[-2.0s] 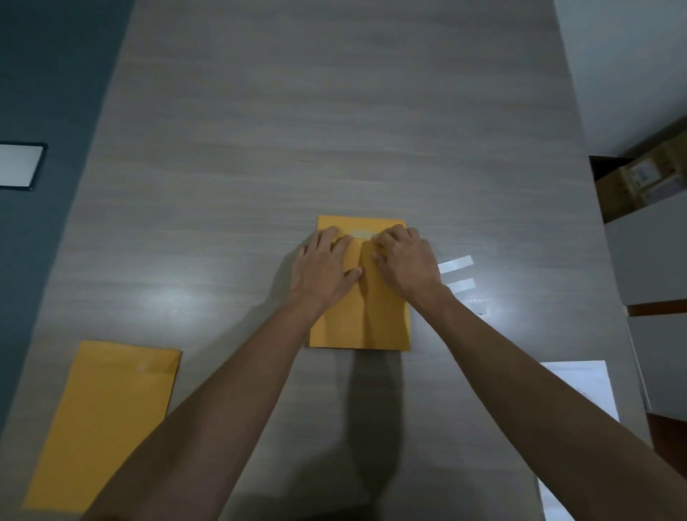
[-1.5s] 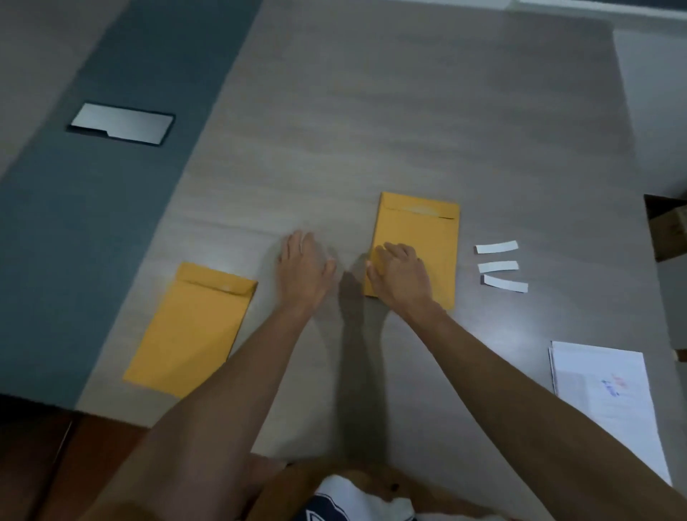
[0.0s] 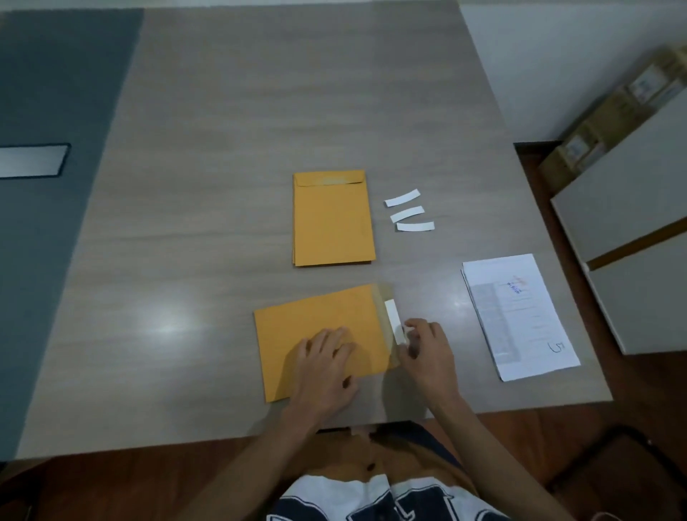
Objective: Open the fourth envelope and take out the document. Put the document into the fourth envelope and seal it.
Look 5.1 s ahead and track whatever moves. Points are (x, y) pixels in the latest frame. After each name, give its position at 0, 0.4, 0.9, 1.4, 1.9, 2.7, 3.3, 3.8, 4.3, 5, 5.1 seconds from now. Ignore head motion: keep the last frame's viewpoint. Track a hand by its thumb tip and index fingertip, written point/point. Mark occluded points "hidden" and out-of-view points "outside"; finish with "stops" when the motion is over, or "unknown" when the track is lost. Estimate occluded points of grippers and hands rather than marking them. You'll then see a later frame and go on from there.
yellow envelope: (320, 338) (324, 337) (346, 326) (346, 326) (346, 326) (346, 326) (346, 326) (330, 340) (323, 340) (327, 332) (327, 332)
white printed document: (518, 316) (518, 316) (518, 316) (510, 320) (536, 294) (485, 316) (481, 297) (440, 304) (437, 327) (410, 325) (411, 325)
left hand: (353, 380)/(350, 353) (355, 355)/(358, 340) (478, 306)/(467, 273) (519, 301)/(498, 259) (519, 288)/(515, 271) (458, 310)/(459, 291) (432, 293)/(429, 260) (387, 335)/(336, 304) (389, 335)/(334, 305) (371, 374)/(376, 285) (371, 374)/(380, 283)
right hand: (401, 344)/(405, 324) (403, 345)/(401, 330) (515, 342)/(518, 335) (532, 363)/(547, 354) (564, 331)/(592, 323) (516, 333)/(525, 318) (508, 322)/(515, 306) (473, 318)/(481, 303) (464, 344)/(467, 326) (420, 323)/(418, 314) (420, 323)/(419, 313)

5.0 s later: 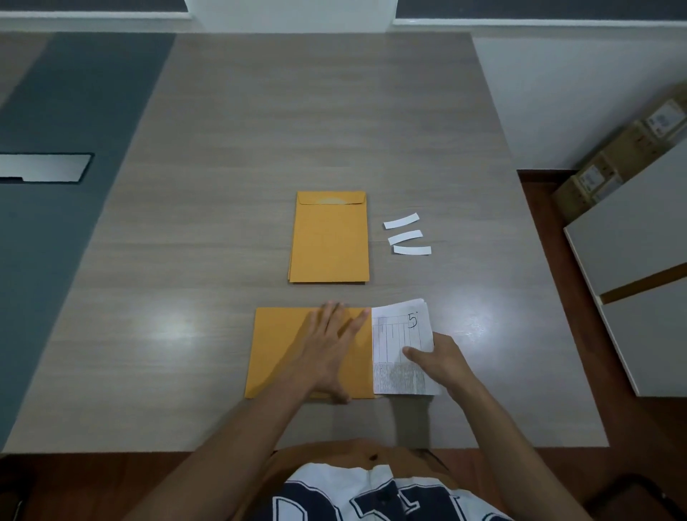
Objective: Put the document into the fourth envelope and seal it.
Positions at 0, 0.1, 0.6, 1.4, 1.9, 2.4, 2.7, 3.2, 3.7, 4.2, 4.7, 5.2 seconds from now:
yellow envelope: (309, 351) (308, 351) (316, 348) (316, 339) (313, 340) (314, 337) (316, 337) (311, 341) (311, 338) (308, 340) (306, 372) (295, 370)
white adhesive backing strip: hidden hidden hidden (385, 321) (386, 332) (387, 332) (387, 330) (393, 219) (396, 206) (393, 199) stops
left hand: (354, 397)/(364, 306) (353, 397)/(368, 305) (370, 393)/(374, 300) (360, 365)/(358, 315) (357, 367)/(368, 295) (357, 368)/(367, 295) (357, 369)/(368, 294) (357, 362)/(347, 288) (356, 358)/(347, 286) (358, 361)/(346, 286) (328, 347)/(310, 294) (306, 338)/(314, 309)
right hand: (407, 348)/(406, 338) (407, 348)/(407, 338) (400, 338)/(399, 342) (395, 333)/(395, 329) (385, 319)/(383, 303) (380, 310)/(385, 308) (384, 307)/(387, 303) (411, 219)/(415, 214) (419, 193)/(416, 199) (400, 265)/(405, 266) (365, 347)/(365, 332) (323, 337)/(328, 325)

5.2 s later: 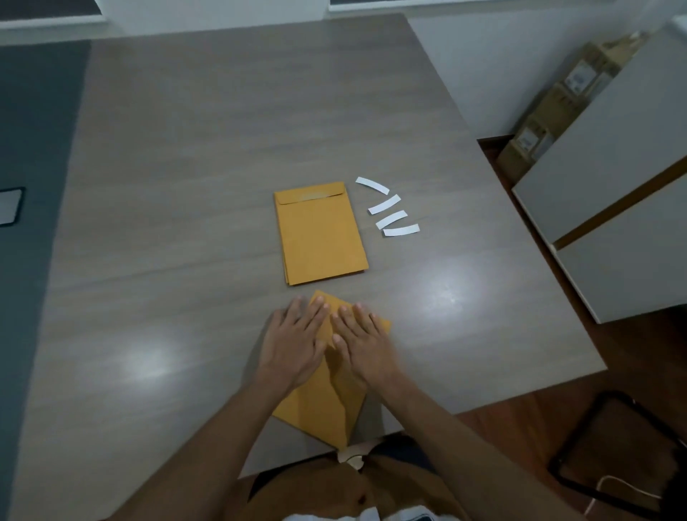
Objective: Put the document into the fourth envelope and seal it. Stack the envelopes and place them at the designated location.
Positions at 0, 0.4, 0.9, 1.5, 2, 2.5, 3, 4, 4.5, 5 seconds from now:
yellow envelope: (324, 371) (327, 369) (328, 370) (331, 371) (328, 361) (321, 249) (319, 233) (326, 272) (343, 250) (549, 161)
stack of yellow envelopes: (320, 232) (320, 232) (320, 232) (320, 232) (320, 232) (320, 232) (322, 243) (326, 269) (343, 247) (533, 165)
left hand: (324, 337)/(322, 307) (320, 339)/(321, 303) (354, 348)/(357, 317) (334, 327)/(322, 299) (314, 302)/(296, 302) (286, 209)/(273, 210) (292, 196)/(284, 205) (310, 280)/(301, 261) (326, 253)/(309, 226) (540, 157)/(514, 114)
right hand: (339, 332)/(338, 320) (381, 345)/(375, 332) (382, 342)/(375, 334) (374, 337)/(375, 332) (360, 312)/(370, 302) (336, 197)/(349, 191) (321, 189)/(342, 191) (341, 264)/(346, 247) (356, 254)/(367, 240) (569, 184)/(588, 162)

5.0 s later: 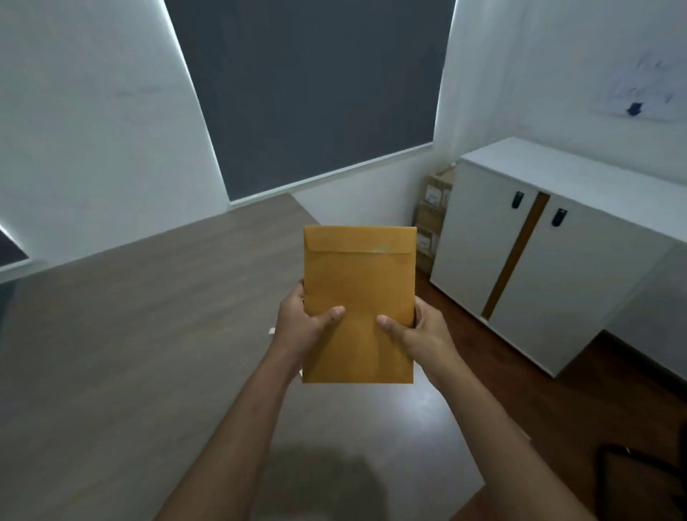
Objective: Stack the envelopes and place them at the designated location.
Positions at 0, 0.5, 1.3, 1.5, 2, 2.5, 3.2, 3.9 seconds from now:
yellow envelope: (359, 304) (596, 221) outside (678, 158) (635, 143) (621, 134) (580, 166) (572, 179)
stack of yellow envelopes: (359, 304) (604, 219) outside (681, 157) (637, 141) (623, 132) (579, 167) (571, 180)
left hand: (348, 305)/(325, 280) (593, 216)/(558, 189) outside/(665, 153) (670, 152)/(646, 138) (629, 138)/(612, 129) (615, 130)/(602, 124) (575, 161)/(565, 152) (560, 174)/(554, 170)
right hand: (375, 316)/(386, 295) (621, 230)/(632, 217) outside outside (650, 145)/(656, 145) (636, 135)/(637, 136) (589, 168)/(605, 172) (580, 179)/(598, 184)

